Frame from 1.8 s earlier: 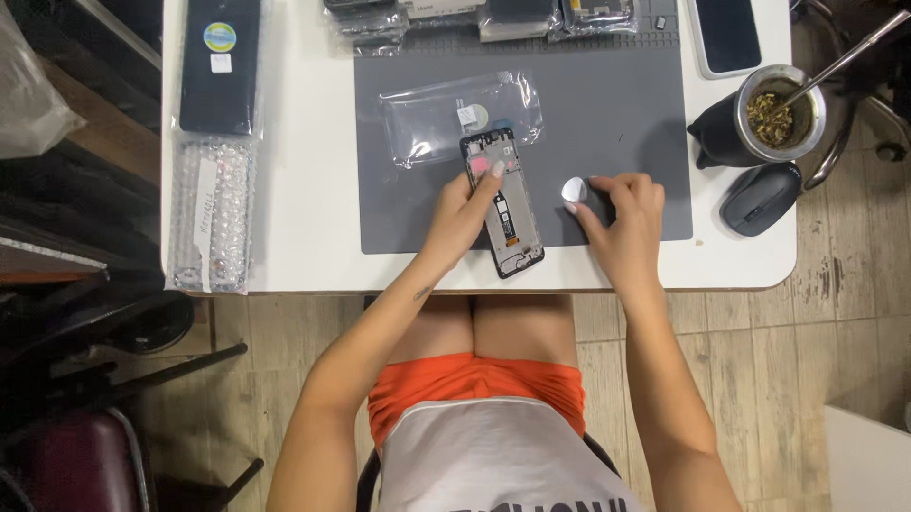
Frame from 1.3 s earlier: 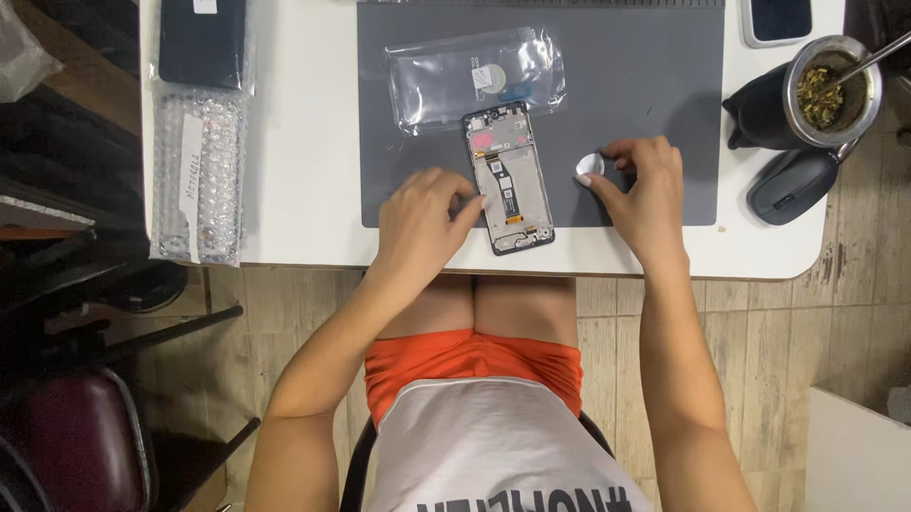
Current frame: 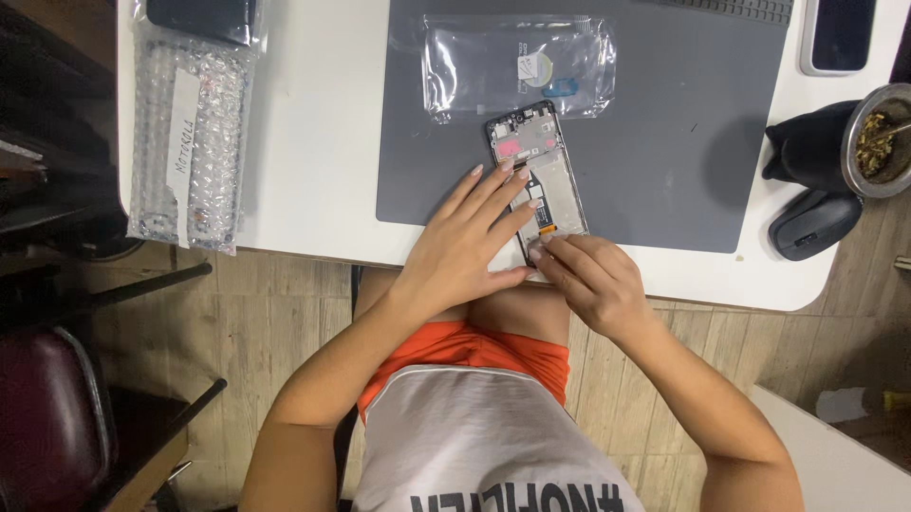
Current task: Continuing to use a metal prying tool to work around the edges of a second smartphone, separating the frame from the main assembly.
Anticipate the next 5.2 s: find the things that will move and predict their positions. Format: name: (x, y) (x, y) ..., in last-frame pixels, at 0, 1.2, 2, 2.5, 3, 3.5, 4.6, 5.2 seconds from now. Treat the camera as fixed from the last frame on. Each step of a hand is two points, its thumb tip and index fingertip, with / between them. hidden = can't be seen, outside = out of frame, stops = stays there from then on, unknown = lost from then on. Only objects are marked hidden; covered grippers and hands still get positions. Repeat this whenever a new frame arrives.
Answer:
smartphone screen and frame assembly: (538, 188) (542, 190) (541, 187) (545, 186) (551, 204) (549, 203) (518, 208) (510, 218)
small metal prying pick: (537, 247) (541, 252) (537, 248) (539, 246) (576, 249) (563, 257) (569, 246) (564, 237)
left hand: (531, 269)/(535, 205) (530, 275)/(538, 211) (531, 273)/(539, 211) (534, 271)/(541, 213) (545, 280)/(546, 219) (532, 252)/(532, 246) (534, 257)/(549, 185) (548, 261)/(531, 186)
right hand: (547, 263)/(534, 255) (559, 273)/(540, 257) (555, 267)/(537, 257) (557, 265)/(537, 259) (579, 259)/(574, 251) (574, 264)/(573, 256) (563, 259)/(569, 248) (571, 243)/(570, 248)

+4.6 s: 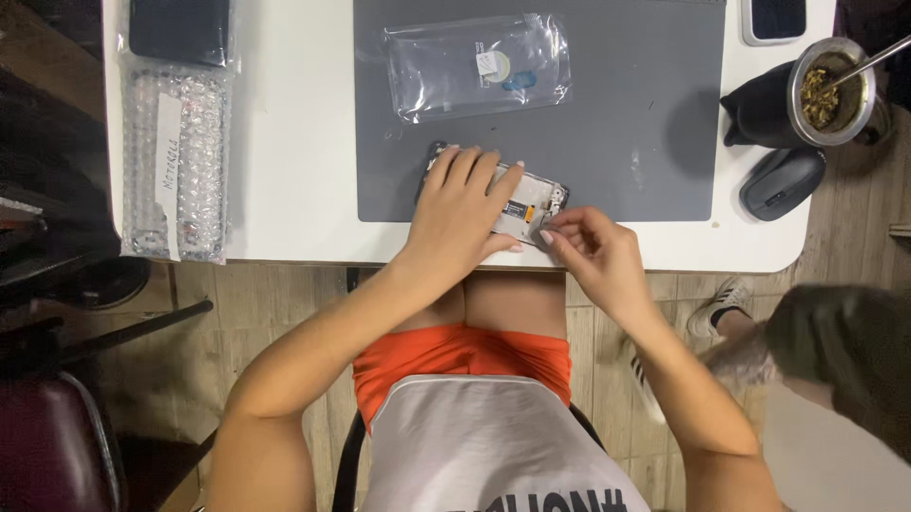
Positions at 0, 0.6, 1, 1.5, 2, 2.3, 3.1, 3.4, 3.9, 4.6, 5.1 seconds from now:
left hand: (515, 241)/(520, 168) (528, 242)/(502, 170) (524, 237)/(507, 169) (523, 238)/(511, 172) (523, 238)/(514, 176) (525, 241)/(515, 176) (524, 244)/(517, 180) (526, 243)/(518, 182) (528, 244)/(518, 186) (513, 243)/(523, 198) (516, 244)/(523, 197)
right hand: (543, 239)/(548, 227) (548, 221)/(548, 228) (548, 223)/(548, 228) (543, 226)/(544, 233) (548, 227)/(543, 227) (544, 229)/(543, 234) (542, 231)/(539, 232) (541, 232)/(542, 240) (530, 222)/(526, 229) (547, 238)/(544, 239) (528, 233)/(529, 238)

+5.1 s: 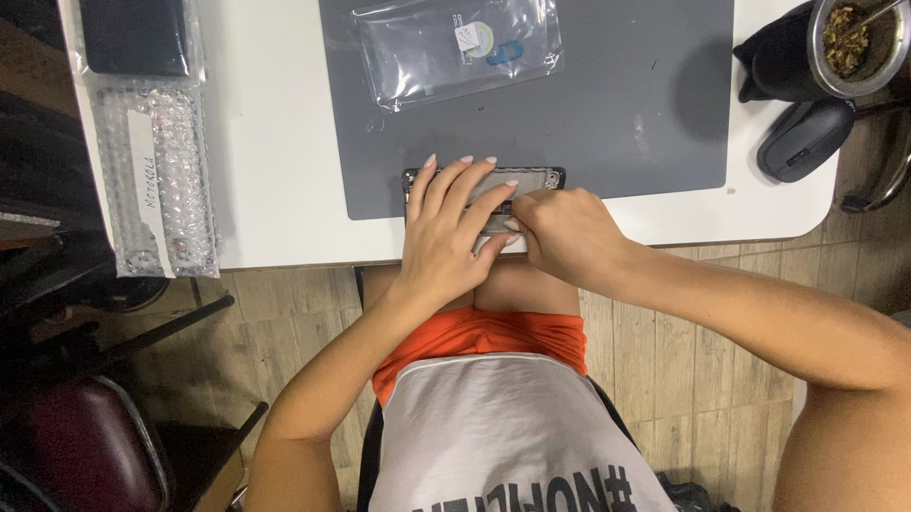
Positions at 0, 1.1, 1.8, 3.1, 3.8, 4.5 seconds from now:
smartphone screen and frame assembly: (484, 201) (480, 206) (481, 202) (500, 190) (501, 183) (504, 178)
small metal prying pick: hidden (606, 222) (585, 217) (514, 253) (489, 244) (490, 238)
left hand: (511, 232)/(513, 184) (550, 182)/(561, 176) (539, 196)/(540, 141) (470, 247)/(487, 190) (493, 276)/(489, 178) (494, 260)/(491, 172)
right hand: (524, 218)/(526, 223) (616, 211)/(604, 226) (589, 225)/(593, 232) (526, 258)/(519, 261) (503, 254)/(494, 248) (507, 255)/(490, 247)

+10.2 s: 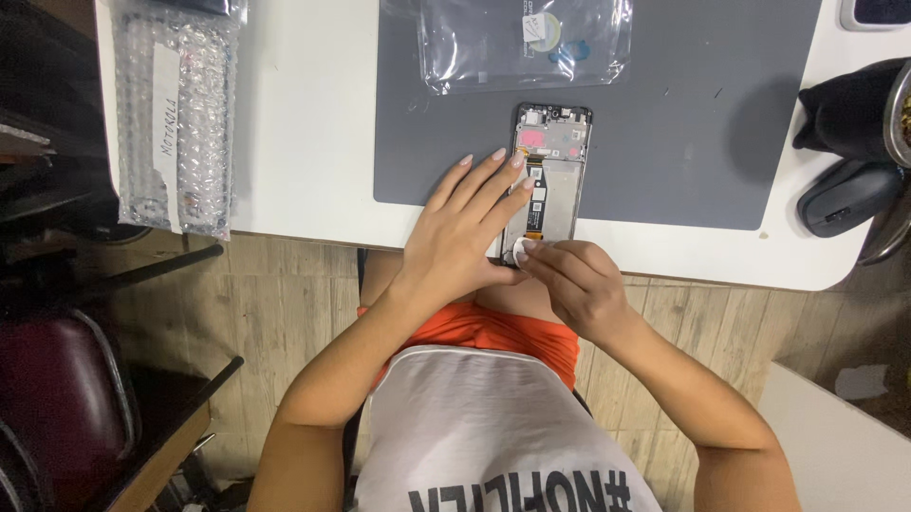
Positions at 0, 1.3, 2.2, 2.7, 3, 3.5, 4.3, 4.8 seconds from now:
left hand: (522, 268)/(534, 181) (517, 268)/(535, 182) (520, 266)/(536, 182) (520, 264)/(534, 180) (522, 265)/(535, 183) (527, 272)/(535, 182) (537, 260)/(531, 175) (540, 259)/(534, 176)
right hand: (537, 267)/(522, 257) (518, 256)/(518, 253) (520, 265)/(514, 250) (519, 264)/(517, 256) (519, 258)/(517, 251) (521, 247)/(528, 242) (537, 233)/(543, 243) (534, 233)/(544, 243)

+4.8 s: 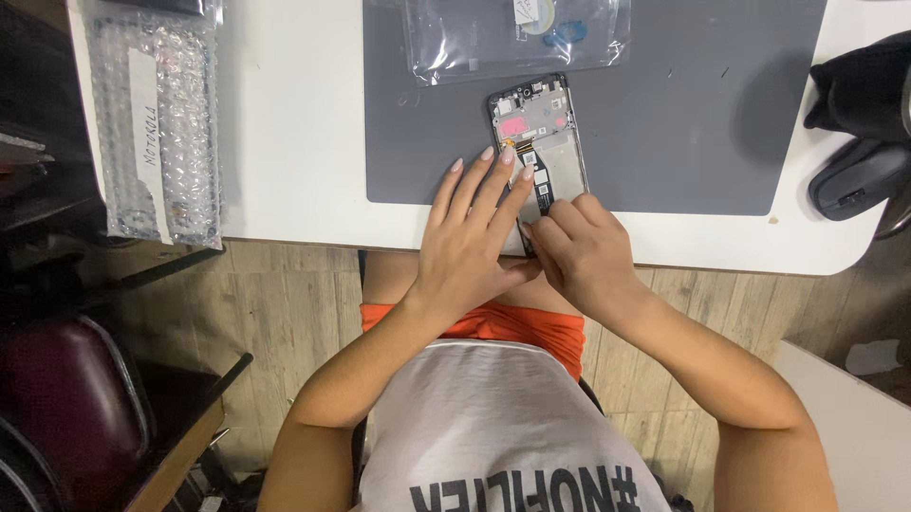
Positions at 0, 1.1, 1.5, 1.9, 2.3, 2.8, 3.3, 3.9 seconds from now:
right hand: (533, 227)/(544, 238) (532, 224)/(548, 232) (538, 233)/(547, 231) (540, 230)/(553, 232) (541, 227)/(549, 226) (536, 225)/(550, 234) (523, 228)/(544, 234) (555, 217)/(564, 222)

